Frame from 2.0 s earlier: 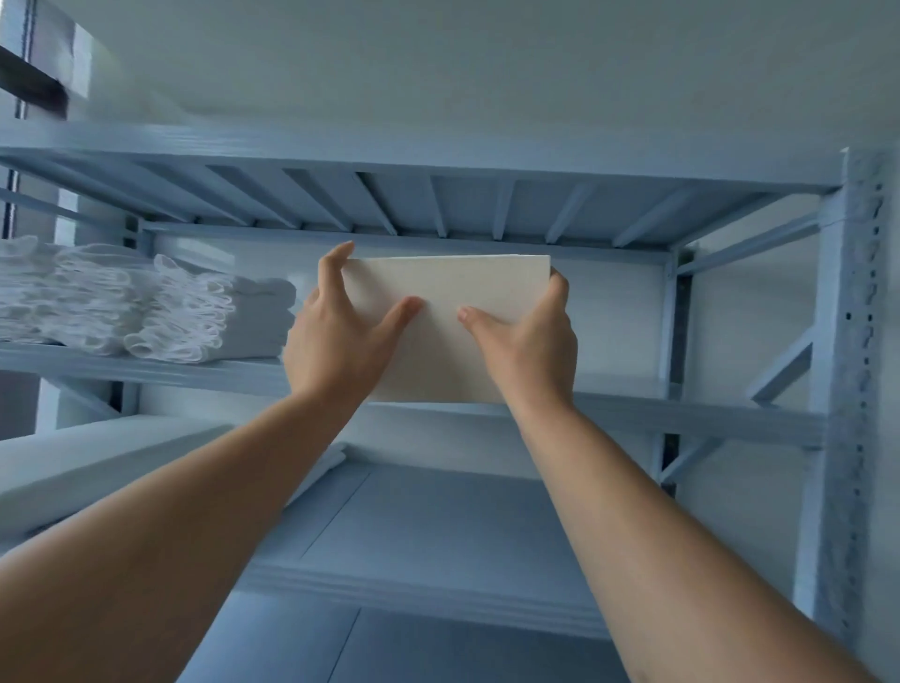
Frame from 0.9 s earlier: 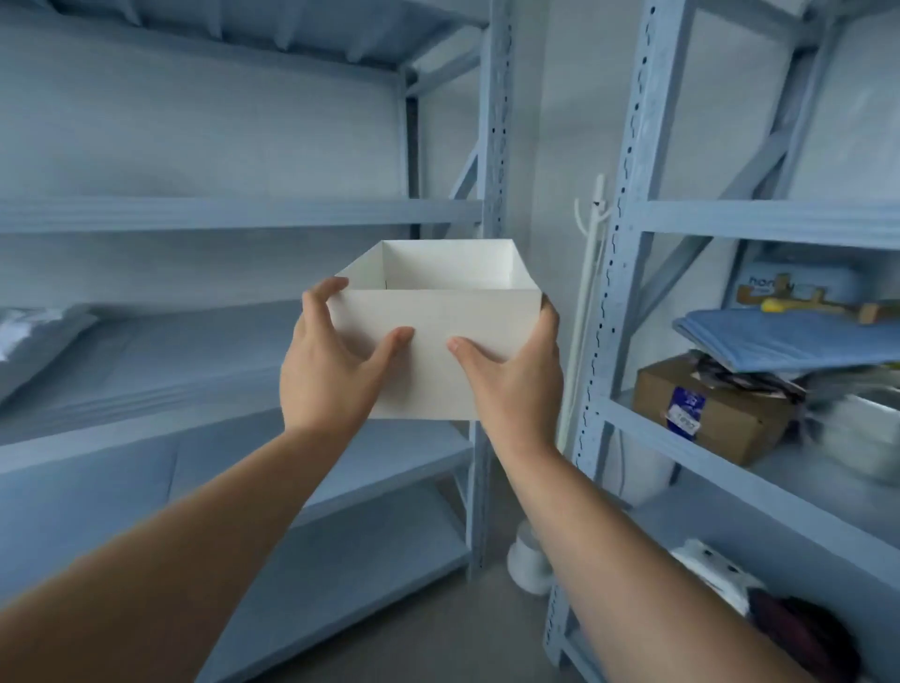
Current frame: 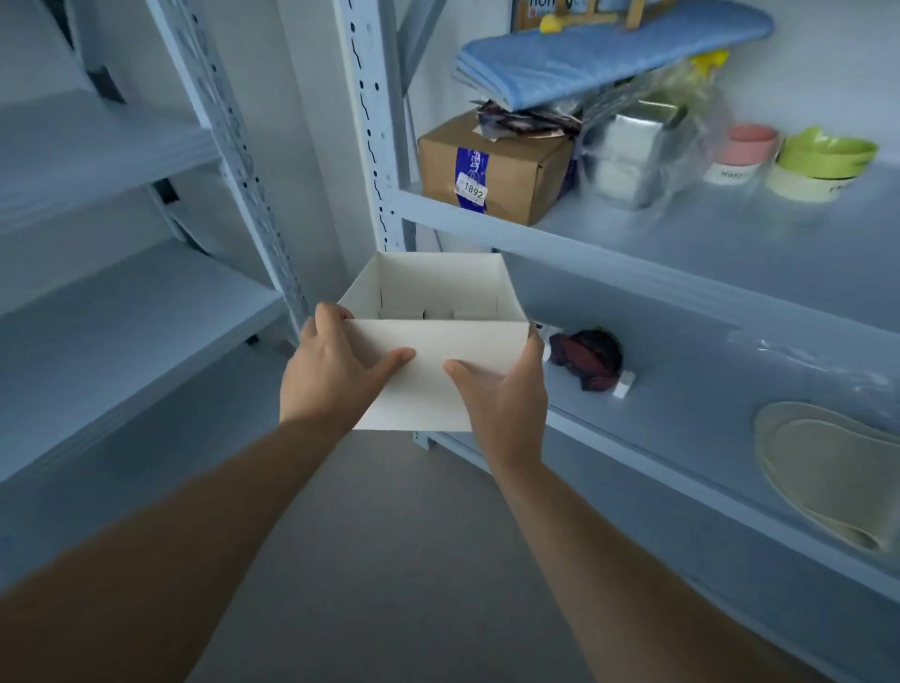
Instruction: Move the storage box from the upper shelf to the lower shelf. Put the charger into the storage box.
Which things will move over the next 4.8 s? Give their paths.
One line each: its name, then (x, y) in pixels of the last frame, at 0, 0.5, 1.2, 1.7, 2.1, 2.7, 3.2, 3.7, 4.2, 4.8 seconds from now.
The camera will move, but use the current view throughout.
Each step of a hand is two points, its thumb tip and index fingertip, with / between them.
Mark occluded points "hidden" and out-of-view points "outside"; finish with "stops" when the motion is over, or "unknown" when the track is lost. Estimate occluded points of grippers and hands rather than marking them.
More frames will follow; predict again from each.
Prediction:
white cardboard storage box: (437, 342) (580, 368) (733, 404) (740, 403) (734, 399) (726, 412) stops
small white charger: (624, 384) (624, 384) (624, 384) (624, 384) (624, 384) (624, 384) (624, 384) (624, 384) (626, 377) (628, 367)
left hand: (408, 348)/(347, 324) (561, 378)/(518, 350) (705, 414)/(669, 379) (706, 426)/(680, 403) (696, 436)/(677, 415) (630, 390)/(610, 368) (581, 396)/(577, 378) (605, 379)/(605, 362) (628, 391)/(643, 372) (624, 371)/(637, 351)
right hand: (447, 361)/(518, 317) (592, 389)/(655, 366) (733, 430)/(818, 436) (738, 446)/(804, 441) (730, 456)/(789, 454) (689, 399)/(716, 385) (615, 381)/(633, 366) (608, 394)/(628, 382) (615, 414)/(622, 404) (626, 390)/(629, 385)

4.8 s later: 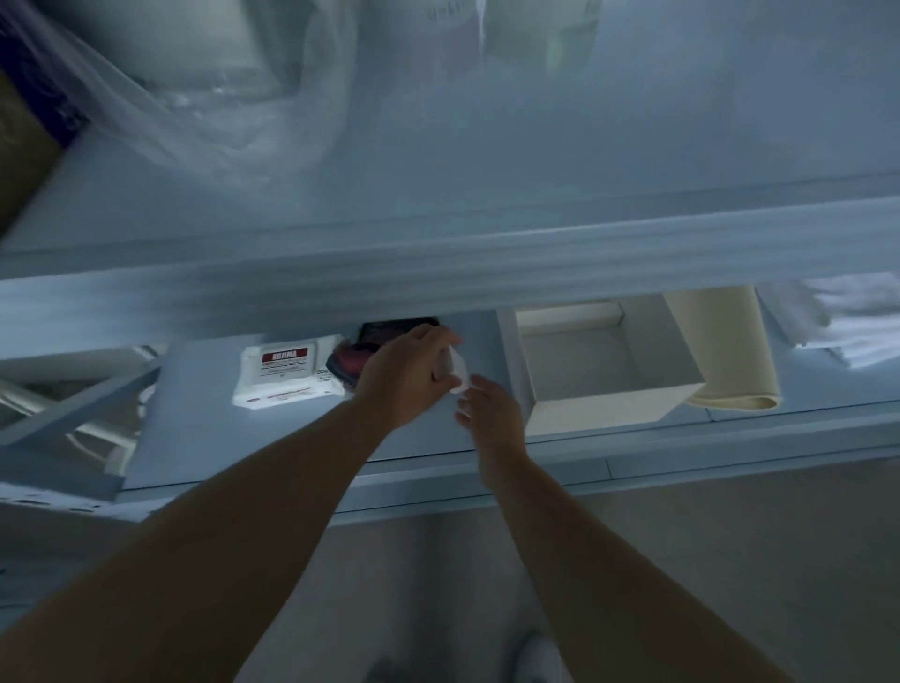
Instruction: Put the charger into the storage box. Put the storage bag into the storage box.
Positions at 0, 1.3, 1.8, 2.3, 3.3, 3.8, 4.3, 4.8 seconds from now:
small white charger: (456, 369) (589, 344) (575, 353) (569, 357) (555, 366) (555, 366) hidden hidden
dark red and black storage bag: (368, 352) (368, 352) (368, 352) (368, 352) (405, 352) (417, 359) (473, 343) (608, 324)
left hand: (455, 384)/(455, 340) (588, 361)/(584, 321) (563, 375)/(564, 333) (524, 317)/(496, 317) (381, 377)/(386, 340) (391, 359)/(392, 337) (421, 344)/(413, 358) (585, 316)/(597, 290)
right hand: (470, 400)/(469, 383) (601, 357)/(592, 358) unknown

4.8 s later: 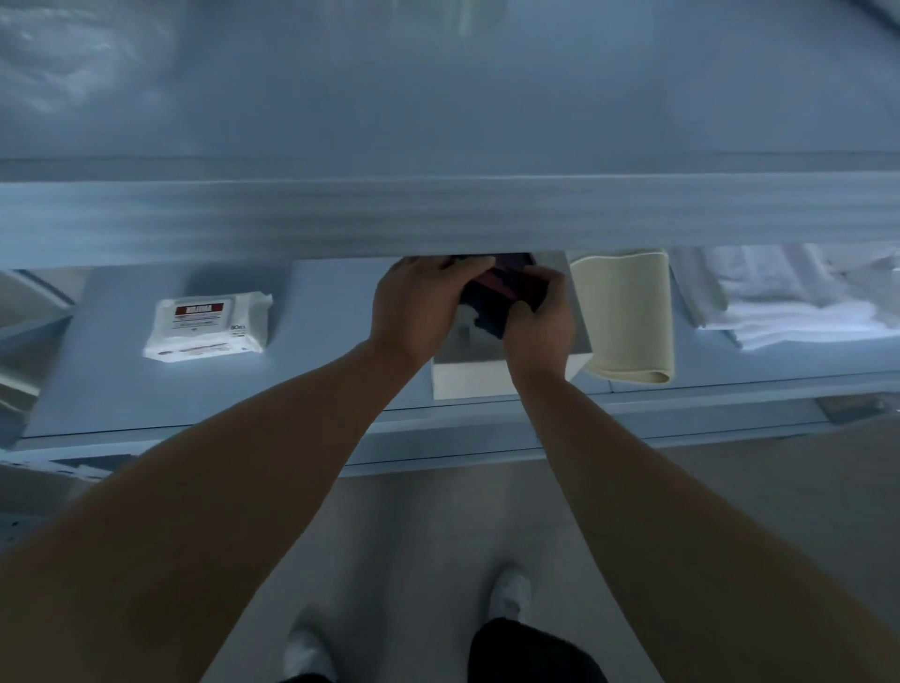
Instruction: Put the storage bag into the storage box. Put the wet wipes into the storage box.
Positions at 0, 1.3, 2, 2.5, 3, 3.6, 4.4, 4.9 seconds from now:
dark red and black storage bag: (499, 292) (486, 335) stops
white pack of wet wipes: (207, 325) (207, 325) (207, 325) (222, 325) (242, 341) (293, 342) (448, 299) (520, 292)
left hand: (468, 281)/(484, 257) (327, 342)/(321, 306) (232, 367)/(214, 298) (209, 358)/(211, 303) (229, 372)/(227, 323) (274, 379)/(270, 314) (429, 334)/(417, 271) (507, 315)/(494, 272)
right hand: (520, 317)/(522, 274) (397, 320)/(390, 298) (297, 344)/(307, 313) (291, 347)/(299, 317) (310, 341)/(308, 323) (344, 328)/(334, 325) (499, 303)/(486, 275) (566, 285)/(556, 276)

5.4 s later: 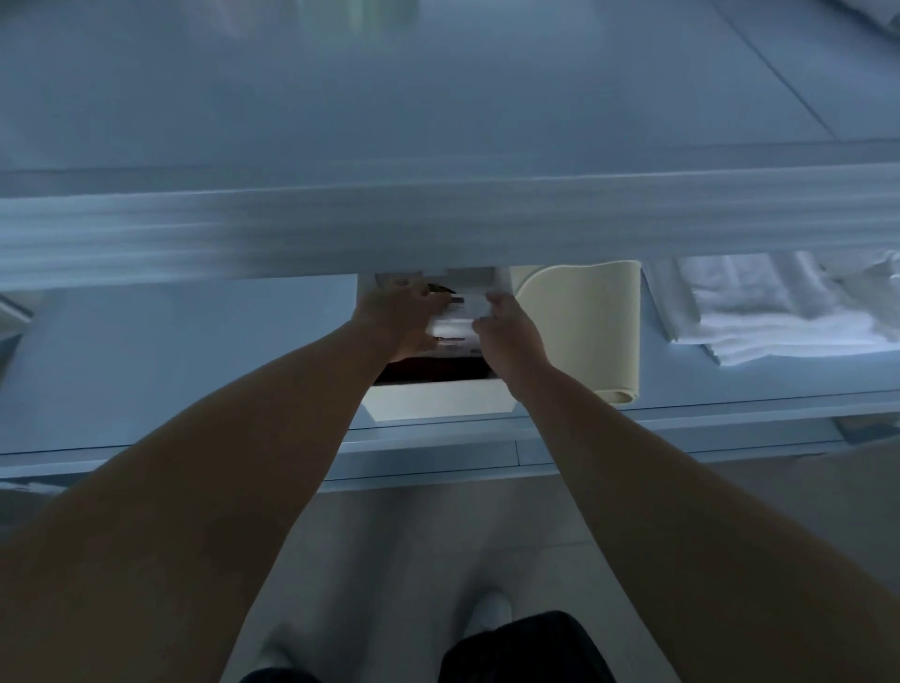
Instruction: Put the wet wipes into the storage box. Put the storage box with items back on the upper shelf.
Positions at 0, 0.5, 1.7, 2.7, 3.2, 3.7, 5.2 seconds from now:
white cardboard storage box: (443, 349) (443, 349) (443, 358) (399, 351) (188, 458) outside hidden
dark red and black storage bag: (436, 369) (436, 369) (436, 369) (405, 402) (221, 553) outside hidden
white pack of wet wipes: (453, 321) (435, 324) (437, 332) (394, 352) (174, 501) outside hidden
left hand: (439, 340)/(446, 292) (402, 329)/(398, 293) (420, 397)/(388, 376) (377, 444)/(345, 444) (176, 626)/(90, 677) outside unknown
right hand: (482, 323)/(485, 292) (456, 336)/(466, 300) (507, 370)/(511, 344) (488, 411)/(470, 369) (309, 522)/(323, 459) outside unknown

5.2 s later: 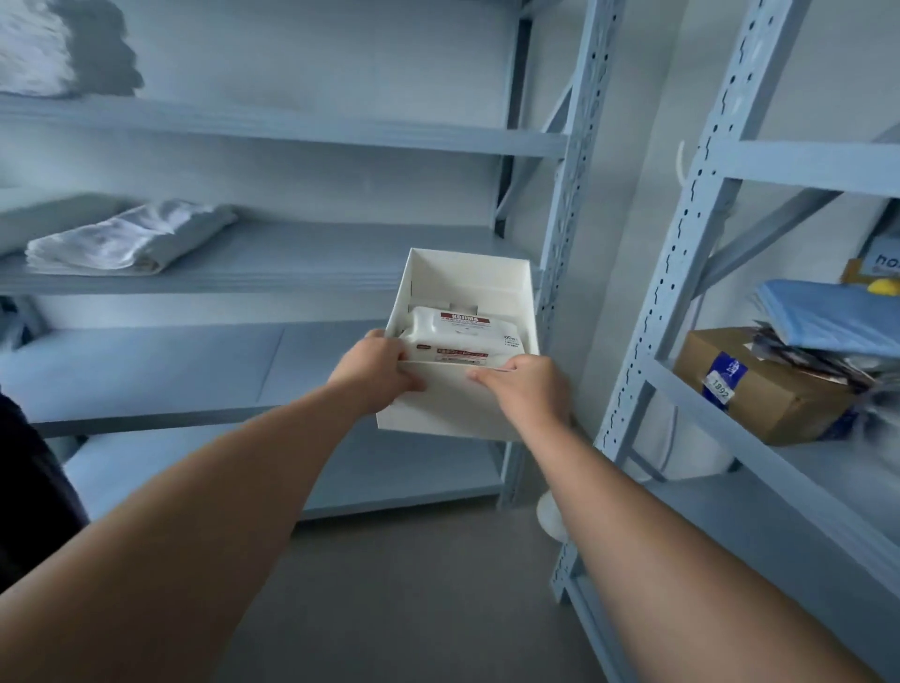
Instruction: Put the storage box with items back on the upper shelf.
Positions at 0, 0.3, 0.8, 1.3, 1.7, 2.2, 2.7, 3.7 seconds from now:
white cardboard storage box: (461, 342) (397, 283) (318, 193) (315, 129) (324, 81) (312, 52) (310, 75) (312, 77)
white pack of wet wipes: (463, 337) (400, 269) (323, 177) (313, 100) (312, 42) (291, 12) hidden hidden
left hand: (423, 388)/(404, 378) (366, 315)/(341, 310) (294, 219)/(266, 208) (295, 143)/(258, 126) (302, 79)/(273, 65) (290, 45)/(266, 34) (291, 55)/(274, 39) (298, 79)/(274, 29)
right hand: (466, 369)/(505, 393) (405, 289)/(440, 311) (328, 193)/(362, 210) (325, 115)/(362, 125) (330, 49)/(361, 67) (315, 20)/(347, 32) (312, 35)/(334, 49) (319, 81)/(346, 38)

